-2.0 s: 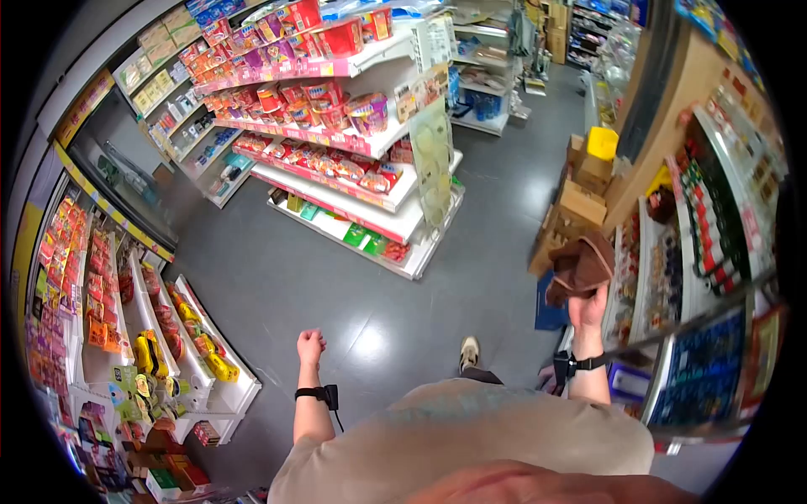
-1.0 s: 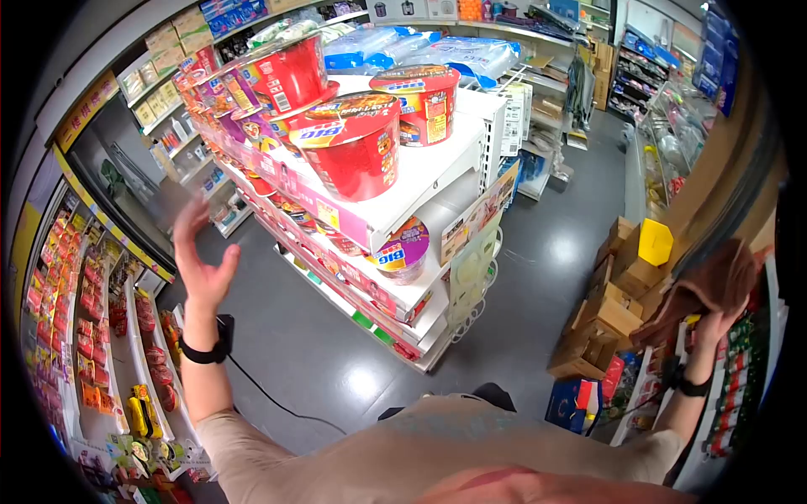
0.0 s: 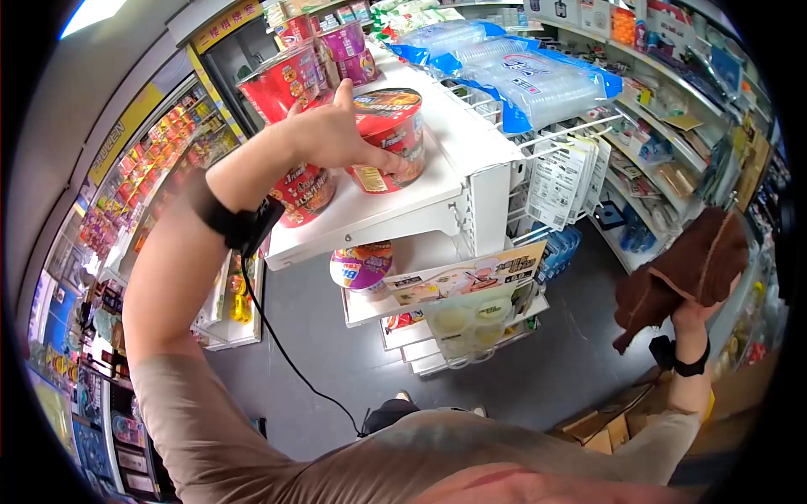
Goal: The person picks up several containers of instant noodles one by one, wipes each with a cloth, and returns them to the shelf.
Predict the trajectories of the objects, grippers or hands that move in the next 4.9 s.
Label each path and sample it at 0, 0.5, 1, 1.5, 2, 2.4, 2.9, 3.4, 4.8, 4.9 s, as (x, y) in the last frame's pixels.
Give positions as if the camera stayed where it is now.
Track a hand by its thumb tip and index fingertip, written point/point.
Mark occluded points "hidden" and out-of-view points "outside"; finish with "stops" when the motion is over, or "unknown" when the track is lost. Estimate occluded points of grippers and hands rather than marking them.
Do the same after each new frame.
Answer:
brown cloth: (683, 271) (700, 294) (683, 285) (574, 317) (451, 364) (326, 400) (266, 414) (281, 404) (307, 409) (280, 373)
red instant noodle bowl: (385, 141) (380, 141) (404, 115) (483, 352) (384, 369) (303, 398) (285, 392) (294, 414) (306, 371) (314, 399)
left hand: (404, 172)/(333, 92) (408, 146)/(347, 89) (428, 158)/(341, 62) (488, 423)/(436, 345) (370, 452)/(309, 340) (284, 457)/(247, 366) (288, 441)/(255, 374) (307, 444)/(282, 386) (278, 421)/(264, 359) (270, 450)/(275, 374)
right hand: (688, 285)/(727, 241) (712, 307)/(734, 265) (707, 300)/(698, 260) (531, 366)/(522, 307) (440, 391)/(430, 340) (329, 443)/(328, 424) (265, 456)/(273, 429) (281, 448)/(284, 423) (303, 424)/(310, 366) (292, 404)/(285, 353)

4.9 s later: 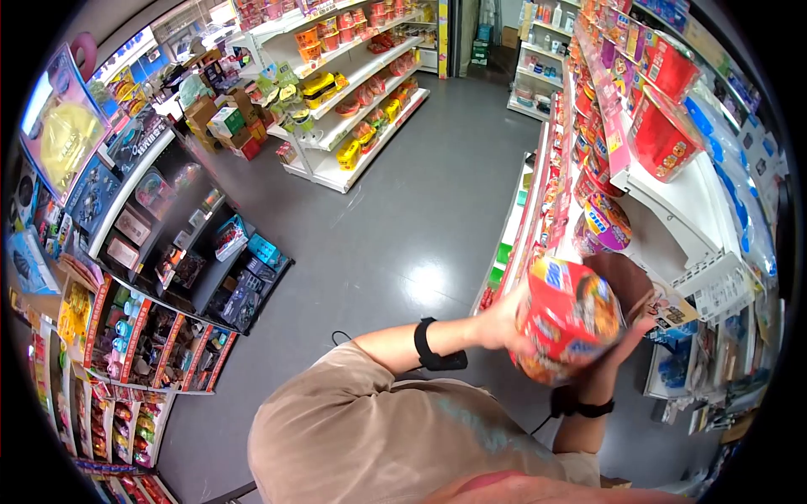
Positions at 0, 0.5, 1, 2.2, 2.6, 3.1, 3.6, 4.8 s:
brown cloth: (624, 283) (614, 283) (557, 321) (554, 328) (556, 341) (549, 338) (543, 328) (550, 326)
red instant noodle bowl: (567, 318) (560, 278) (545, 240) (524, 267) (535, 281) (528, 281) (528, 275) (507, 276)
left hand: (531, 356)/(560, 270) (558, 333)/(546, 258) (554, 308)/(511, 226) (528, 335)/(481, 238) (521, 341)/(498, 243) (505, 316)/(500, 226) (530, 318)/(495, 254) (519, 323)/(479, 263)
right hand: (659, 323)/(629, 267) (624, 290)/(595, 255) (611, 287)/(580, 256) (605, 283)/(592, 263) (627, 287)/(590, 255) (617, 275)/(580, 255) (616, 274)/(579, 253) (586, 253)/(540, 252)

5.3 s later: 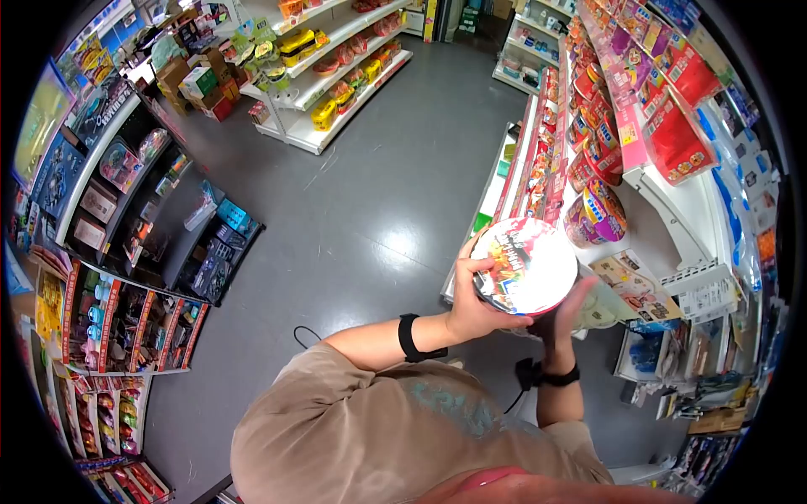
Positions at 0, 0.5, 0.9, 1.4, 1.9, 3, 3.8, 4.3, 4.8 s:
brown cloth: (547, 324) (583, 274) (593, 274) (571, 290) (584, 279) (542, 336) (569, 342) (638, 402) (635, 415)
red instant noodle bowl: (523, 268) (526, 276) (536, 281) (520, 252) (523, 267) (548, 241) (558, 257) (581, 168) (751, 208)
left hand: (529, 320)/(490, 261) (507, 336)/(496, 246) (512, 347)/(502, 262) (523, 306)/(485, 240) (496, 330)/(479, 252) (544, 289)/(501, 230) (557, 330)/(524, 251) (586, 274)/(532, 133) (768, 226)/(759, 172)
right hand: (596, 274)/(551, 244) (602, 305)/(562, 255) (621, 293)/(576, 249) (569, 307)/(578, 246) (576, 310)/(548, 266) (592, 299)/(563, 264) (610, 304)/(578, 271) (665, 407)/(642, 386) (659, 414)/(647, 411)

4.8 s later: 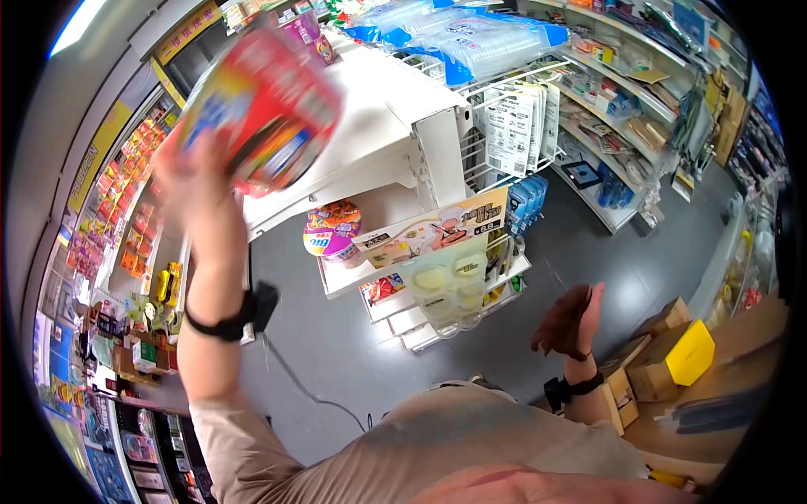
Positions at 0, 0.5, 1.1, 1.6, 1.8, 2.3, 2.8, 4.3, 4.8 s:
brown cloth: (564, 321) (573, 320) (558, 313) (540, 329) (546, 330) (517, 305) (464, 311) (405, 312) (423, 282)
red instant noodle bowl: (261, 113) (412, 70) (408, 75) stops
red instant noodle bowl: (251, 152) (251, 152) (251, 152) (252, 153) (243, 147) (415, 315) (401, 309) (345, 310) (366, 342)
left hand: (216, 132)/(190, 128) (440, 60)/(366, 52) (257, 165)/(178, 152) (256, 169)/(216, 147) (255, 170)/(203, 148) (305, 350)/(360, 258) (342, 353)/(347, 284) (320, 337)/(323, 286) (333, 369)/(323, 304)
right hand: (603, 284)/(575, 304) (609, 286)/(588, 296) (594, 273)/(565, 284) (581, 288)/(558, 299) (588, 293)/(560, 301) (548, 363)/(493, 267) (432, 326)/(438, 292) (394, 357)/(377, 351) (409, 340)/(377, 322)

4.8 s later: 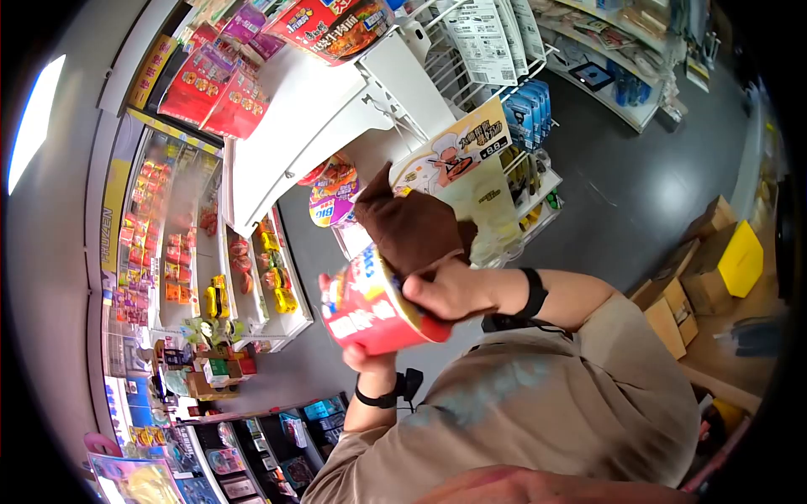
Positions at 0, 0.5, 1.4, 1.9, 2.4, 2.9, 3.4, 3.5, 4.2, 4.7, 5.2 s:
brown cloth: (412, 229) (376, 287) (276, 358) (297, 353) (320, 359) (305, 358) (325, 368) (328, 362) (325, 337) (304, 313) (296, 317)
red instant noodle bowl: (378, 306) (331, 302) (286, 380) (292, 382) (309, 384) (327, 402) (318, 404) (310, 398) (302, 376) (284, 342) (264, 336)
left hand: (342, 344)/(325, 277) (301, 332)/(302, 276) (300, 395)/(264, 361) (317, 388)/(266, 365) (323, 405)/(276, 362) (289, 378)/(290, 352) (312, 422)/(310, 391) (309, 420)/(297, 386) (304, 406)/(288, 358) (282, 373)/(282, 337) (269, 362)/(248, 336)
right hand: (405, 299)/(377, 284) (375, 336)/(361, 318) (271, 380)/(286, 371) (296, 388)/(314, 381) (288, 358)/(314, 362) (300, 360)/(300, 359) (311, 359)/(316, 368) (315, 358)/(316, 368) (316, 338)/(313, 348) (286, 337)/(286, 318) (275, 299)/(271, 302)

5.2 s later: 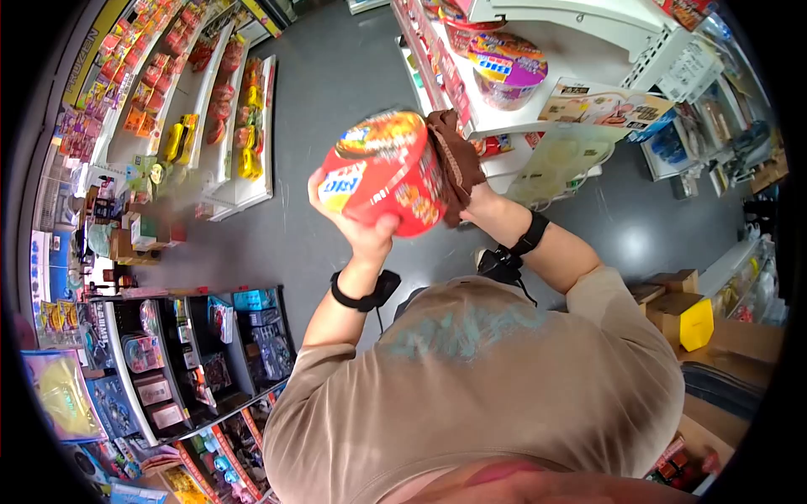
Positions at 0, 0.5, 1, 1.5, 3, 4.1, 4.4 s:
brown cloth: (455, 164) (444, 202) (420, 164) (412, 248) (558, 210) (556, 193) (562, 196)
red instant noodle bowl: (385, 174) (388, 159) (349, 165) (259, 169) hidden hidden hidden
left hand: (392, 223)/(317, 169) (416, 205)/(332, 176) (349, 201)/(309, 191) (249, 210)/(214, 193) unknown
right hand: (436, 125)/(409, 126) (422, 148)/(394, 145) (408, 138)/(371, 130) (416, 210)/(401, 207) (542, 183)/(535, 199) (537, 174)/(552, 186) (544, 175)/(559, 186)

